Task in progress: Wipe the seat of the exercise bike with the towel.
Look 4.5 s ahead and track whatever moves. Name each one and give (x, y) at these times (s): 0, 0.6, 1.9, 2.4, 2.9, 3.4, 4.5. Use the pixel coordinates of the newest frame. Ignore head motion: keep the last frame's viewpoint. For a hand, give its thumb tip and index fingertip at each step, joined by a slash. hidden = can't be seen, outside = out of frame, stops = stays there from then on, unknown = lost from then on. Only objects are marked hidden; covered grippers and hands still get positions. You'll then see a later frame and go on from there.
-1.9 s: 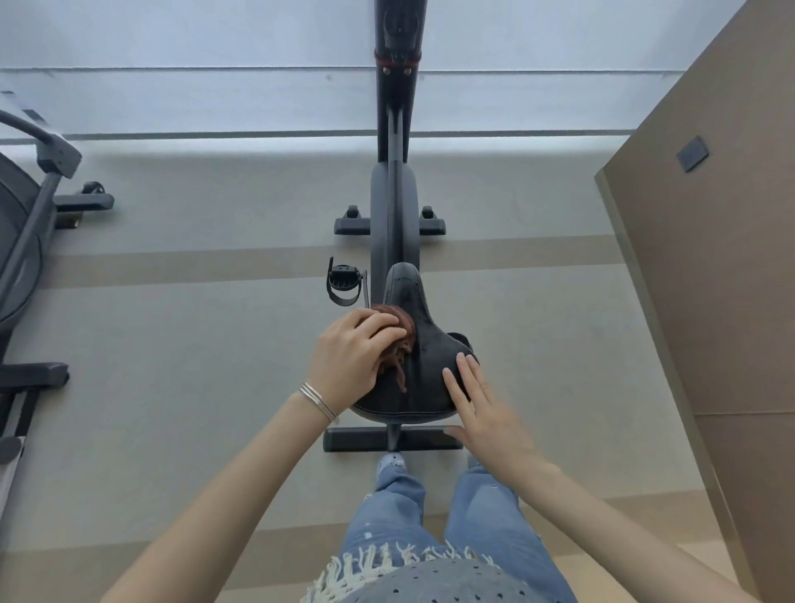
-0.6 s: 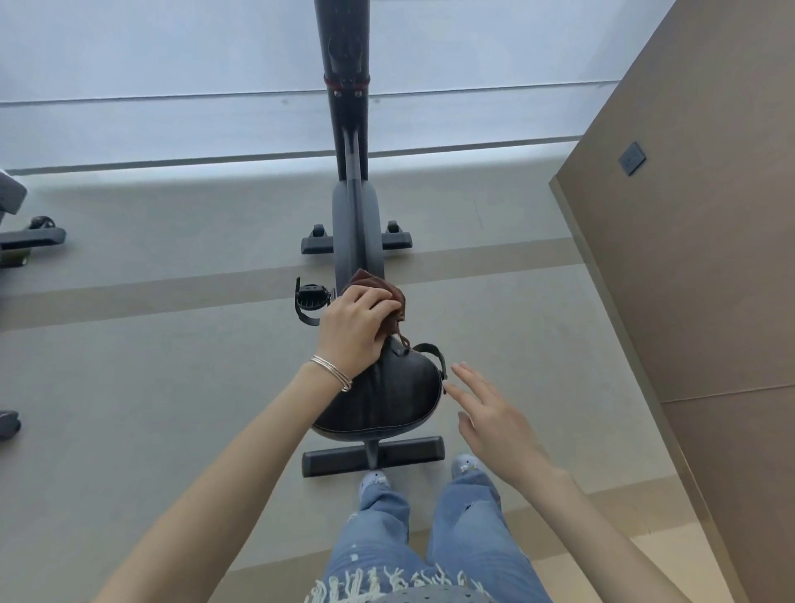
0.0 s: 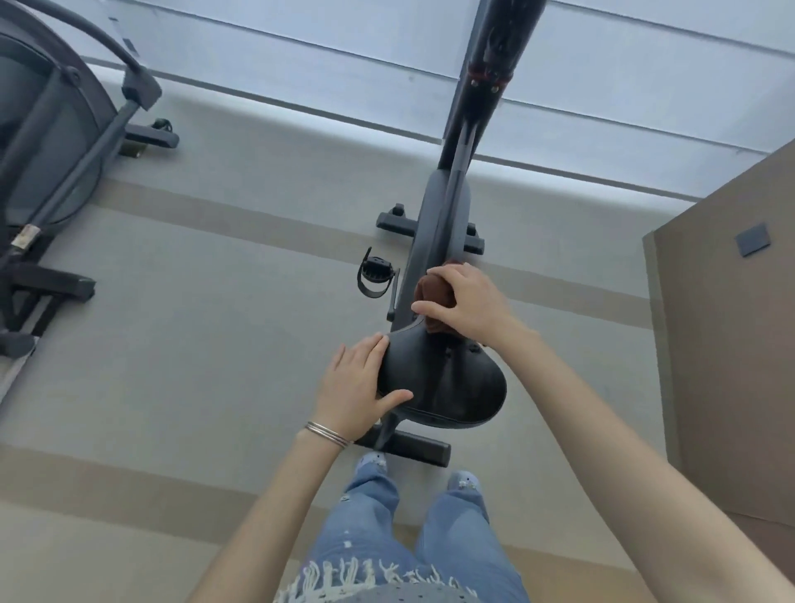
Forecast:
brown towel: (434, 298) (439, 297) (491, 374) (441, 381) (423, 281) (472, 380) (386, 527)
left hand: (414, 387)/(385, 335) (413, 388)/(387, 332) (414, 407)/(393, 331) (374, 407)/(355, 339) (381, 416)/(355, 353) (421, 403)/(392, 328) outside
right hand: (416, 305)/(429, 275) (440, 303)/(436, 274) (484, 395)/(491, 368) (435, 399)/(436, 374) (421, 297)/(422, 274) (467, 398)/(473, 376) (400, 536)/(370, 510)

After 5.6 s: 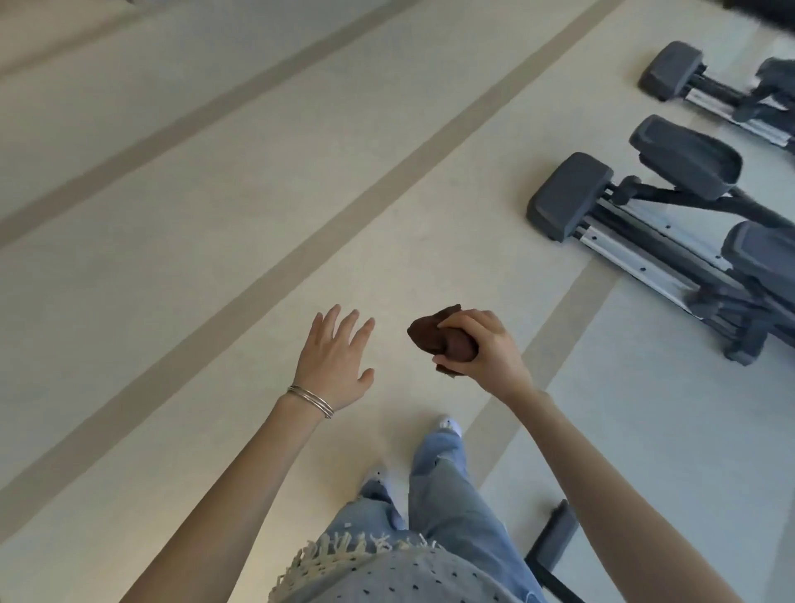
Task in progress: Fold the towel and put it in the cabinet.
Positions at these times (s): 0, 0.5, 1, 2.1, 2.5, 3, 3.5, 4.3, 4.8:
brown towel: (442, 337) (475, 217) (462, 150) outside outside outside outside outside outside
left hand: (369, 368)/(367, 318) (410, 259)/(402, 216) (415, 185)/(403, 152) (351, 50)/(342, 34) (365, 10)/outside outside outside outside outside
right hand: (435, 361)/(442, 329) (474, 237)/(476, 203) (463, 163)/(461, 139) (389, 8)/outside outside outside outside outside outside

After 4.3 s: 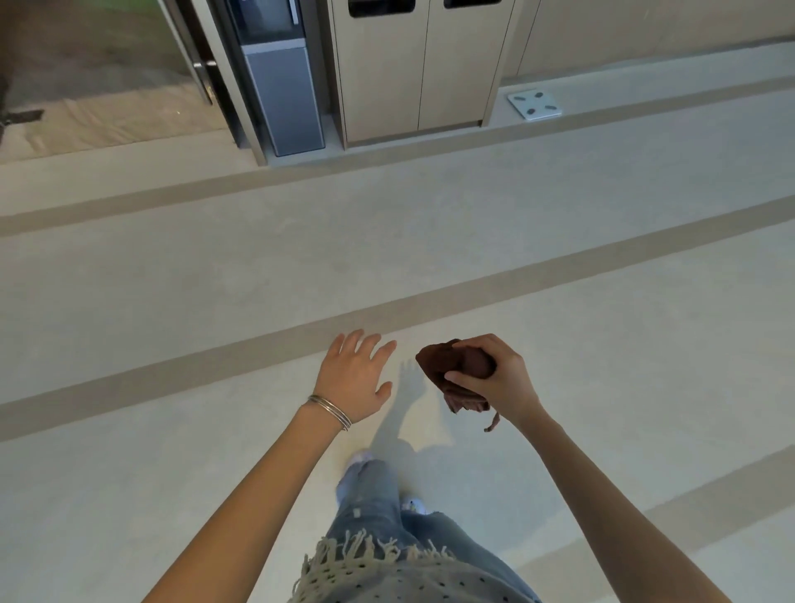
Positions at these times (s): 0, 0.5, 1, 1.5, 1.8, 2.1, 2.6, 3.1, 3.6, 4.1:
brown towel: (455, 369) (460, 224) (455, 149) (479, 74) (488, 57) (487, 33) outside outside outside outside
left hand: (381, 393)/(385, 350) (398, 251)/(401, 221) (402, 187)/(405, 161) (438, 88)/(438, 67) (447, 71)/(447, 53) (456, 40)/(457, 23) outside outside outside outside
right hand: (450, 378)/(454, 351) (455, 230)/(459, 209) (451, 155)/(454, 137) (475, 78)/(479, 63) (485, 61)/(487, 47) (484, 35)/(487, 24) outside outside outside outside

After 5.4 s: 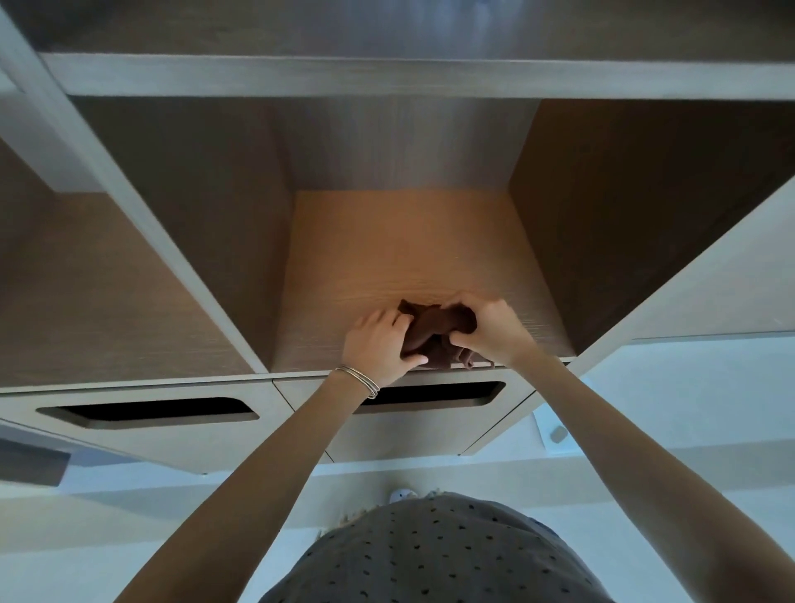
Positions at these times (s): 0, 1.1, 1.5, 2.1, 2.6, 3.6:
brown towel: (436, 331) (433, 312) (438, 312) (439, 316) (472, 282) (480, 215)
left hand: (425, 351)/(409, 318) (398, 350)/(411, 319) (407, 312)/(414, 295) (409, 353)/(406, 337) (433, 310)/(458, 292) (460, 246)/(463, 227)
right hand: (455, 334)/(443, 310) (472, 321)/(459, 305) (477, 300)/(477, 296) (469, 353)/(463, 342) (521, 325)/(498, 298) (515, 251)/(503, 221)

